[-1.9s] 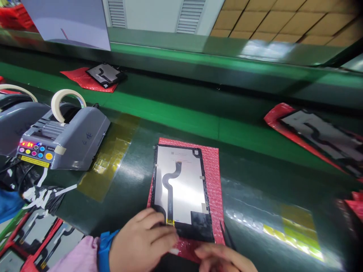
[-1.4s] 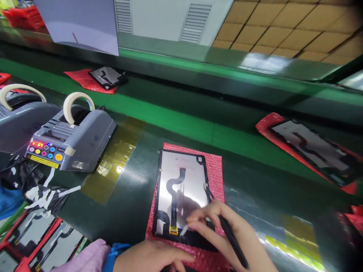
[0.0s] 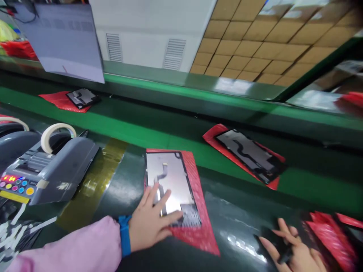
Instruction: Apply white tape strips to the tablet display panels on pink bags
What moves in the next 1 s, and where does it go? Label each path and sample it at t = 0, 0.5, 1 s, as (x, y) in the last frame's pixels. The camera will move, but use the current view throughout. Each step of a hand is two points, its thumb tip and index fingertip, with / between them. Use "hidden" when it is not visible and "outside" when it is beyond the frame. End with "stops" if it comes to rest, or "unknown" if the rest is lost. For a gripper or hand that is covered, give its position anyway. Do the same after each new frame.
tablet display panel on pink bag: (171, 187) (152, 111) (152, 111)
tablet display panel on pink bag: (248, 154) (241, 148) (199, 176)
black tweezers: (285, 253) (256, 174) (235, 229)
left hand: (170, 230)/(182, 211) (182, 145)/(185, 141) (200, 174)/(192, 166)
right hand: (261, 239)/(268, 231) (252, 177)/(249, 173) (221, 217)/(220, 211)

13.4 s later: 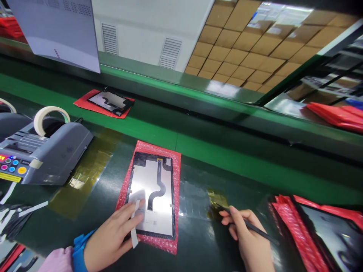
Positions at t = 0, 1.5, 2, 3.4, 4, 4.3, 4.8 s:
black tweezers: (245, 222) (180, 168) (181, 168) (202, 191) (178, 180) (178, 180) (173, 174)
white tape strip: (134, 230) hidden (163, 171) (169, 185) (161, 189) (161, 189) (161, 193)
white tape strip: hidden hidden hidden hidden hidden (167, 204) (174, 220)
left hand: (132, 231)/(143, 214) (149, 169)/(152, 144) (151, 175)/(164, 154) (139, 185)/(151, 158) (141, 199)/(166, 186) (143, 202)/(167, 194) (150, 209)/(168, 207)
right hand: (228, 206)/(232, 218) (168, 157)/(170, 170) (168, 157)/(171, 170) (178, 181)/(197, 189) (159, 185)/(176, 181) (160, 184)/(174, 179) (160, 182)/(173, 178)

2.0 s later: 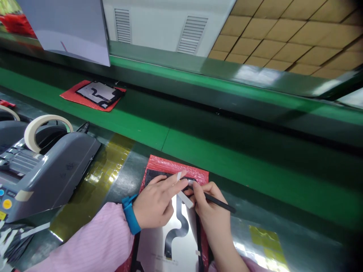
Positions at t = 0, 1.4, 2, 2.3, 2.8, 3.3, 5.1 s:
tablet display panel on pink bag: (170, 225) (170, 225) (170, 225) (170, 225) (170, 225) (168, 232) (229, 124)
black tweezers: (212, 199) (253, 252) (209, 221) (208, 218) (199, 204) (206, 193) hidden
white tape strip: (185, 199) (194, 221) (182, 226) (182, 223) (181, 226) (182, 223) hidden
white tape strip: hidden hidden hidden (191, 252) outside outside outside
left hand: (168, 200)/(189, 180) (152, 214)/(170, 185) (154, 235)/(193, 234) (156, 238)/(192, 241) (166, 246)/(191, 250) outside outside
right hand: (193, 181)/(195, 195) (211, 225)/(242, 242) (181, 225)/(204, 218) (181, 221)/(202, 214) (180, 213)/(199, 209) (179, 197)/(199, 190) unknown

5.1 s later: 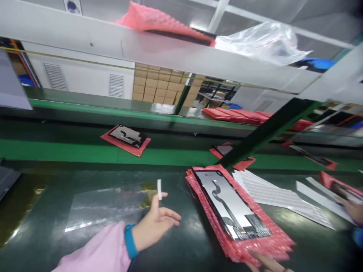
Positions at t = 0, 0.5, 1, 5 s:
tablet display panel on pink bag: hidden (231, 203) (129, 199) (85, 211)
black tweezers: hidden (264, 254) hidden (101, 209)
white tape strip: (159, 190) (192, 190) (86, 189) (83, 217)
left hand: (176, 221)/(165, 196) (218, 209)/(199, 196) (114, 205)/(99, 186) outside

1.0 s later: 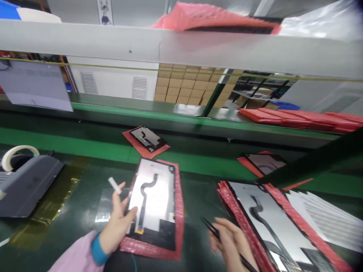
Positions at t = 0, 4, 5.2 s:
tablet display panel on pink bag: (154, 202) (113, 206) (136, 158)
black tweezers: hidden (128, 207) (204, 212)
white tape strip: (115, 185) (112, 211) hidden
left hand: (140, 206)/(125, 184) outside (142, 182)/(145, 168)

